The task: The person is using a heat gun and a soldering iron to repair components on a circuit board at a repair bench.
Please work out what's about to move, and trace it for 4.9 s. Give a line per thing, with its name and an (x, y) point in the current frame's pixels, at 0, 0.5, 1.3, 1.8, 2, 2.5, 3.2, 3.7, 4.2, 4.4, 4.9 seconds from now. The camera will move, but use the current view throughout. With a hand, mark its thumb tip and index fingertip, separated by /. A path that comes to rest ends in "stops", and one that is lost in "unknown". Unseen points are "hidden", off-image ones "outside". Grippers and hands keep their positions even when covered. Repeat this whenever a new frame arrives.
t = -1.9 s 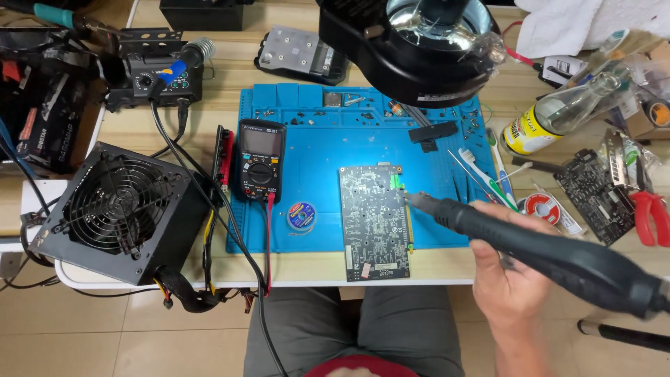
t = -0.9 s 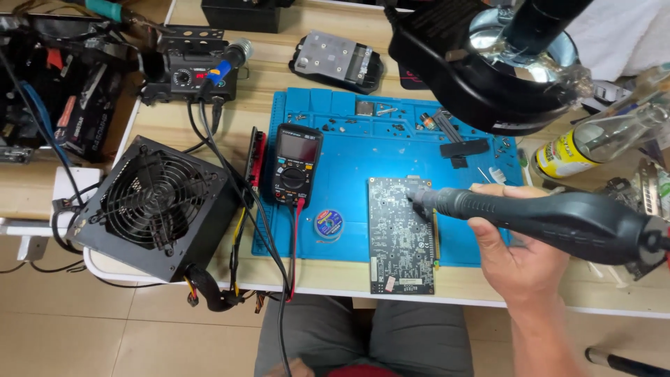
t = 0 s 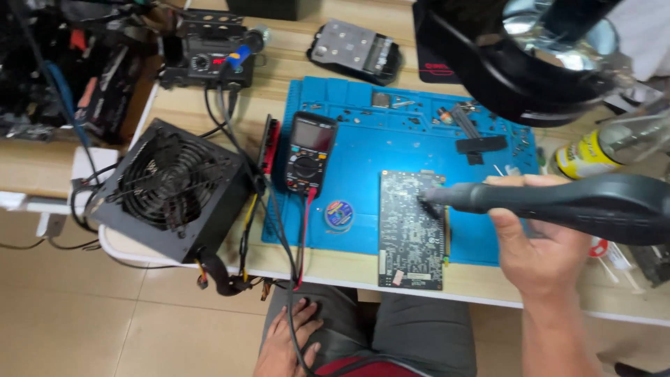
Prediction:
left hand: (319, 340)/(325, 321) (351, 321)/(350, 293) stops
right hand: (497, 210)/(528, 185) (490, 211)/(518, 182) (489, 207)/(519, 184) (485, 205)/(513, 181) stops

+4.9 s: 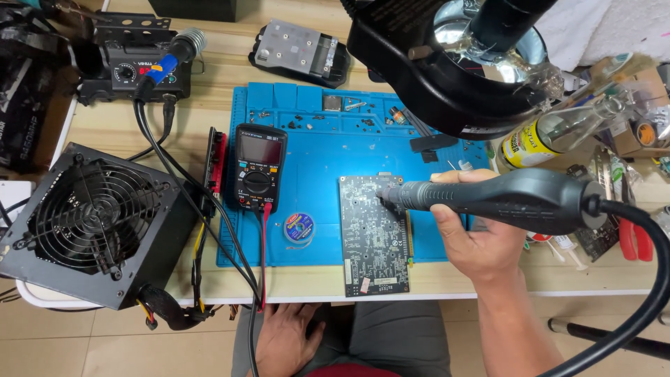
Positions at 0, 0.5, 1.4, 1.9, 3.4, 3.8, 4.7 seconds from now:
black hot air gun: (492, 198) (489, 197) (489, 195) (486, 196) (465, 282) (430, 280) (417, 276)
left hand: (323, 325)/(320, 299) (323, 326)/(320, 299) (322, 325)/(321, 298) (323, 326)/(321, 299) (348, 324)/(340, 300) (366, 299)/(339, 229) (362, 287)/(348, 239)
right hand: (436, 206)/(458, 180) (436, 206)/(459, 180) (434, 205)/(456, 179) (431, 206)/(454, 177) (439, 294)/(449, 283) (391, 307)/(416, 291) (398, 293)/(401, 282)

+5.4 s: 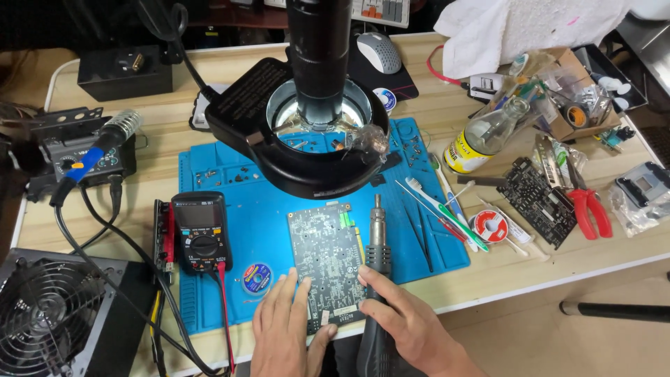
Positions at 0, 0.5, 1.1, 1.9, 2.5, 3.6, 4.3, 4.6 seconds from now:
black hot air gun: (378, 293) (388, 297) (387, 298) (382, 299) (452, 279) (400, 228) stops
right hand: (368, 314)/(362, 304) (364, 324)/(374, 308) (367, 333)/(369, 313) (361, 327)/(368, 310) (420, 295)/(435, 244) (367, 249)/(363, 219) stops

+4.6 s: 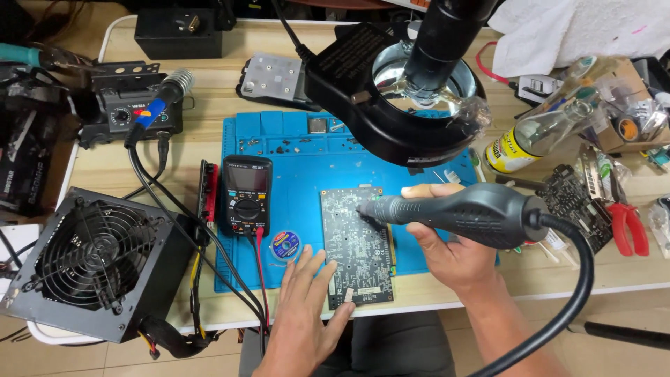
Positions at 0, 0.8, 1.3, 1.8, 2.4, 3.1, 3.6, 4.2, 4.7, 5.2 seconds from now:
black hot air gun: (450, 212) (450, 210) (447, 208) (449, 205) (448, 207) (445, 206) (468, 198) (445, 200) stops
right hand: (412, 226)/(410, 199) (412, 224)/(415, 195) (410, 224)/(410, 196) (411, 220)/(422, 189) (412, 219)/(417, 191) (409, 219)/(411, 193) (429, 209)/(451, 177) (413, 214)/(423, 183) (411, 213)/(418, 185) (413, 215)/(412, 190)

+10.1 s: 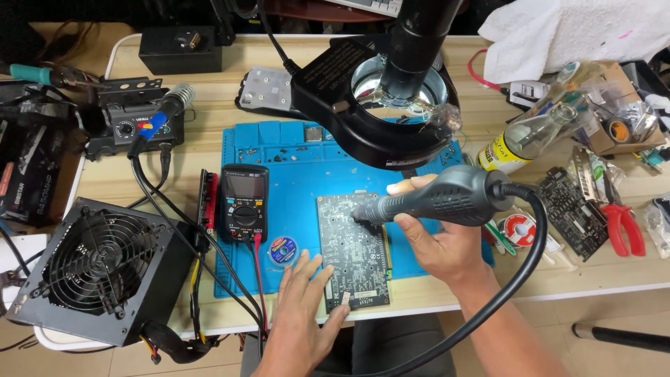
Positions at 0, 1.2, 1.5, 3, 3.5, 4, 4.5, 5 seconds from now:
black hot air gun: (429, 201) (429, 200) (429, 203) (413, 298) (153, 373) outside (55, 144) (95, 120)
left hand: (346, 306)/(334, 269) (346, 305)/(334, 268) (346, 305)/(334, 268) (340, 335)/(340, 308) unknown
right hand: (399, 215)/(399, 194) (398, 215)/(394, 194) (400, 219)/(396, 197) (400, 324)/(412, 292) outside (291, 320)/(287, 299) (294, 298)/(293, 274) (282, 277)/(282, 254)

